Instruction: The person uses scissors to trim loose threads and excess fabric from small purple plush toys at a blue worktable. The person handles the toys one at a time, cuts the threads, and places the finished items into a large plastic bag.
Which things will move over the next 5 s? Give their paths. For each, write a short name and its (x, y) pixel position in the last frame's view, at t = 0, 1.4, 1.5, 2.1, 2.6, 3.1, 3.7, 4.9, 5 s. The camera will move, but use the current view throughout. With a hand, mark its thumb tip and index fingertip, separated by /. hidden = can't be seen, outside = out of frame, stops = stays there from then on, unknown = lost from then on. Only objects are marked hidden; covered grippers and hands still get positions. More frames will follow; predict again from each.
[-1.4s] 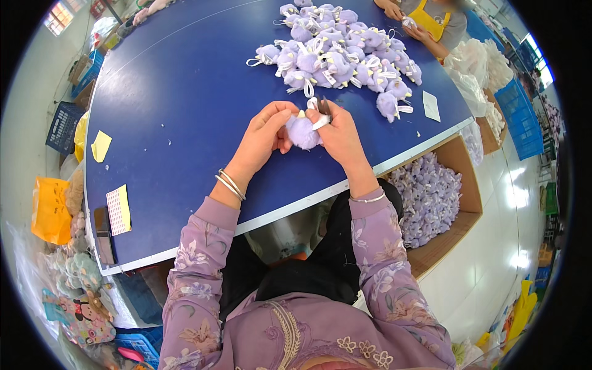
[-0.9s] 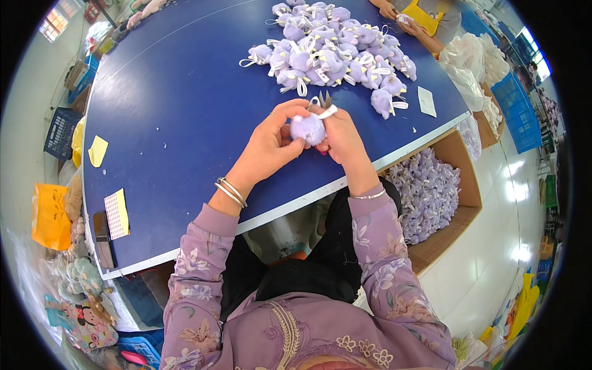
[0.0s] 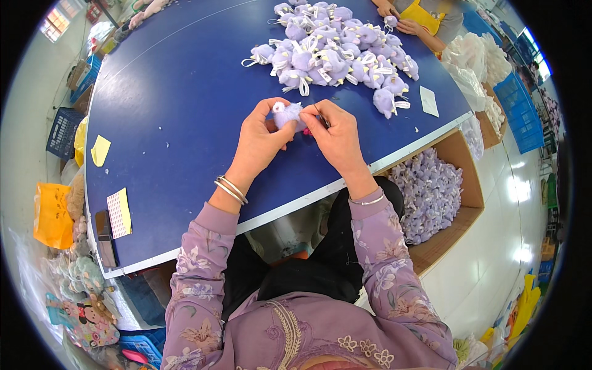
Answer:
small dark thread snips: (323, 118) (306, 119) (307, 119) (306, 120) (310, 120) (305, 123) (327, 106) (312, 117) (312, 114)
pink braided cord: (306, 131) (321, 109) (324, 109) (325, 110) (326, 111) (326, 111) (319, 129) hidden hidden
small purple plush toy: (289, 117) (283, 112) (285, 112) (289, 115) (285, 112) (291, 115) (297, 92) hidden hidden
small purple plush toy: (293, 79) (293, 79) (293, 79) (293, 79) (293, 79) (293, 79) hidden (291, 121) (290, 119)
left hand: (293, 122)/(288, 107) (287, 117)/(281, 102) (288, 118)/(281, 103) (293, 123)/(287, 105) (289, 119)/(285, 104) (294, 122)/(289, 106) (309, 106)/(302, 81) (273, 99)/(287, 126) (271, 99)/(287, 123)
right hand: (304, 117)/(308, 116) (305, 126)/(315, 135) (305, 126)/(317, 134) (304, 126)/(314, 135) (307, 127)/(319, 135) (306, 126)/(315, 136) (318, 107)/(317, 117) (292, 127)/(291, 122) (293, 126)/(292, 121)

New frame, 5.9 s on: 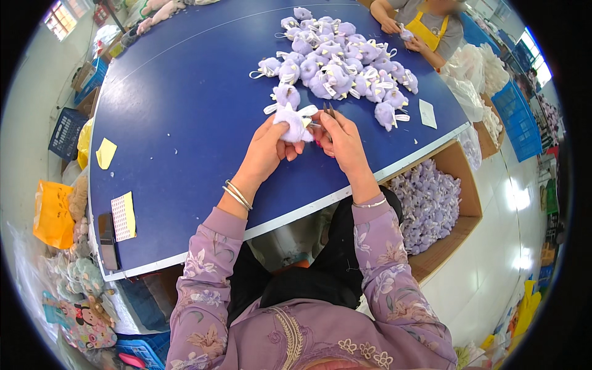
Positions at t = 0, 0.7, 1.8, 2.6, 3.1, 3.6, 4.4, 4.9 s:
small dark thread snips: (329, 113) (322, 125) (342, 111) (343, 118) (364, 110) (382, 113) (306, 129) (308, 127)
pink braided cord: (319, 143) hidden (316, 146) (319, 146) (330, 146) (345, 140) (340, 126) (342, 126)
left hand: (285, 125)/(298, 114) (279, 118)/(287, 119) (281, 121)/(288, 116) (289, 127)/(287, 119) (296, 137)/(297, 125) (291, 132)/(289, 116) (283, 118)/(284, 117) (286, 121)/(286, 118)
right hand: (323, 116)/(314, 122) (311, 123)/(311, 128) (328, 115)/(323, 123) (325, 118)/(317, 126) (347, 108)/(348, 120) (383, 104)/(364, 110) (307, 136)/(318, 144) (308, 134)/(318, 142)

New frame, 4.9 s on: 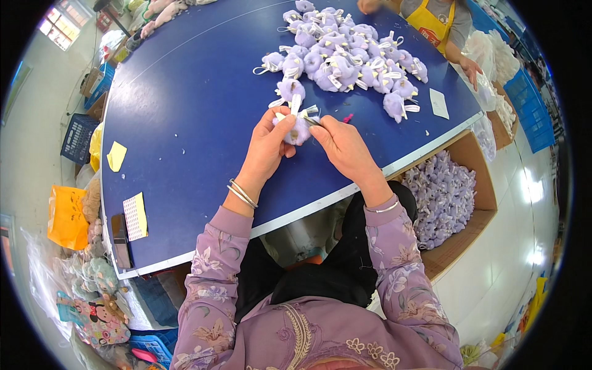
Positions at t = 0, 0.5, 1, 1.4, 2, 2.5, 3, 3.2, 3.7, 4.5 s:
small dark thread snips: (313, 121) (348, 108) (348, 102) (347, 99) (323, 115) (332, 113) (348, 104) (326, 117) (324, 116) (348, 105)
pink braided cord: (348, 118) (334, 129) (328, 132) (323, 134) (307, 154) (313, 154) (317, 153) (310, 154) (309, 154) (325, 145)
small purple plush toy: (296, 129) (304, 110) (351, 77) hidden hidden hidden hidden hidden hidden hidden
small purple plush toy: (291, 90) (291, 90) (291, 90) (295, 90) (299, 118) (299, 122) (304, 118) (301, 122) (304, 114) (274, 100)
left hand: (290, 116)/(291, 113) (294, 99)/(296, 97) (336, 98)/(331, 69) (299, 99)/(291, 77) (293, 116)/(291, 108) (290, 116)/(291, 126) (289, 116)/(292, 123) (293, 119)/(295, 126) (299, 121)/(305, 118) (291, 102)/(286, 89)
right hand: (313, 129)/(325, 136) (347, 97)/(338, 114) (335, 104)/(329, 107) (331, 100)/(331, 108) (307, 124)/(304, 113) (315, 118)/(310, 114) (324, 109)/(322, 109) (307, 128)/(306, 111) (302, 125)/(307, 120) (336, 109)/(330, 113)

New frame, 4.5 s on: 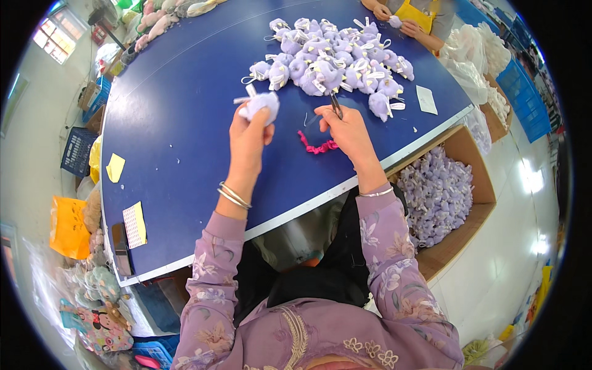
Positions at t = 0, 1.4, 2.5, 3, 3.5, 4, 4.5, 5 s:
small dark thread snips: (337, 107) (331, 106) (328, 113) (319, 123) (317, 117) (339, 100) (334, 104) (329, 110)
pink braided cord: (315, 148) (313, 153) (313, 152) (310, 152) (301, 152) (309, 149) stops
small purple plush toy: (260, 71) (286, 122) (296, 116) (291, 121) (279, 116) hidden hidden hidden
small purple plush toy: (278, 75) (278, 75) (278, 75) (278, 75) (278, 75) (276, 74) (297, 118) (296, 117)
left hand: (278, 108)/(274, 95) (276, 102)/(291, 101) (295, 115)/(293, 104) (298, 130)/(292, 113) (289, 119)/(285, 105) (282, 78)/(275, 60) (288, 102)/(306, 101) (283, 97)/(302, 98)
right hand: (324, 112)/(319, 116) (315, 109)/(314, 114) (312, 122)/(314, 123) (309, 125)/(311, 127) (305, 119)/(304, 126) (330, 102)/(321, 110) (324, 104)/(317, 112) (314, 116)/(314, 112)

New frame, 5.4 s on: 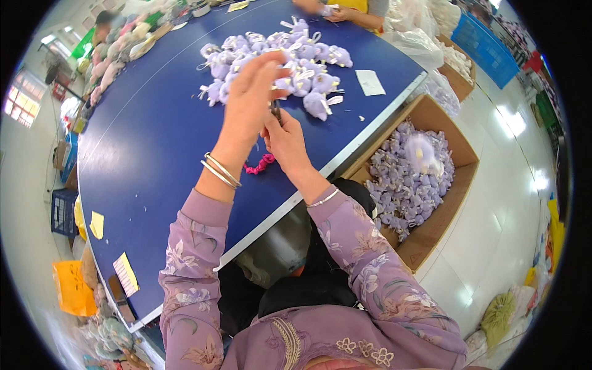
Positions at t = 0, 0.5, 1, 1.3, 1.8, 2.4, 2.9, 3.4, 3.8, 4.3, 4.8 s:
small dark thread snips: (276, 110) (269, 180) (295, 104) (256, 138) (254, 140) (250, 147) (246, 153) (247, 155) (257, 121) (274, 115) (268, 121)
pink braided cord: (259, 166) (268, 168) (278, 169) (253, 184) (252, 183) (259, 176) (259, 176) (259, 175) (259, 175) (264, 169) (261, 169)
small purple plush toy: (325, 83) (286, 107) (246, 136) (229, 151) (227, 157) (219, 155) (224, 157) (228, 160) (228, 158) (227, 152) hidden
small purple plush toy: (315, 105) (322, 101) (234, 165) (224, 183) (229, 185) (223, 185) (228, 188) (229, 190) (228, 189) (228, 184) (235, 156)
left hand: (274, 65)/(283, 57) (329, 110)/(335, 89) (236, 137)/(248, 122) (214, 154)/(226, 138) (222, 159)/(226, 144) (213, 159)/(214, 141) (218, 161)/(221, 141) (222, 163)/(226, 142) (220, 161)/(227, 143) (224, 150)/(231, 132) (210, 128)/(227, 124)
right hand: (266, 115)/(263, 126) (248, 169)/(265, 174) (284, 109)/(280, 121) (238, 150)/(236, 141) (238, 143)/(242, 147) (249, 139)/(255, 150) (239, 160)/(252, 159) (238, 162)/(251, 160) (254, 132)/(253, 145) (262, 121)/(260, 126) (253, 133)/(247, 129)

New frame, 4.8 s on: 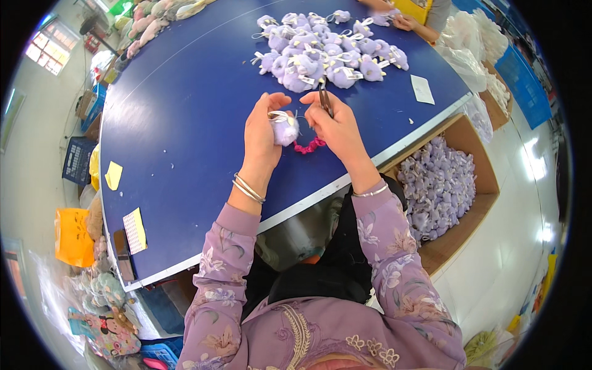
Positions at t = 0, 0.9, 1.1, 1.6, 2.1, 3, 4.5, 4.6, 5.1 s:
small dark thread snips: (326, 101) (306, 118) (308, 115) (332, 94) (343, 89) (314, 109) (291, 125) (291, 125) hidden
small purple plush toy: (284, 129) (287, 127) (290, 125) (453, 137) hidden hidden hidden hidden hidden
small purple plush toy: (297, 80) (297, 80) (297, 80) (297, 80) (299, 81) (273, 154) (278, 144) (277, 144) (272, 144)
small purple plush toy: (282, 68) (282, 68) (282, 68) (282, 68) (286, 67) (281, 123) stops
left hand: (265, 95)/(282, 95) (283, 124)/(291, 116) (297, 136)/(289, 112) (417, 150)/(412, 75) (304, 95)/(300, 70) (274, 130)/(278, 118) (278, 127)/(271, 119) (278, 128)/(271, 119) (272, 123)/(274, 120)
right hand: (309, 109)/(303, 105) (298, 124)/(296, 124) (302, 124)/(299, 126) (325, 97)/(321, 96) (334, 93)/(326, 95) (297, 113)/(297, 118) (286, 131)/(296, 131) (286, 130)/(296, 131) (304, 110)/(303, 124)

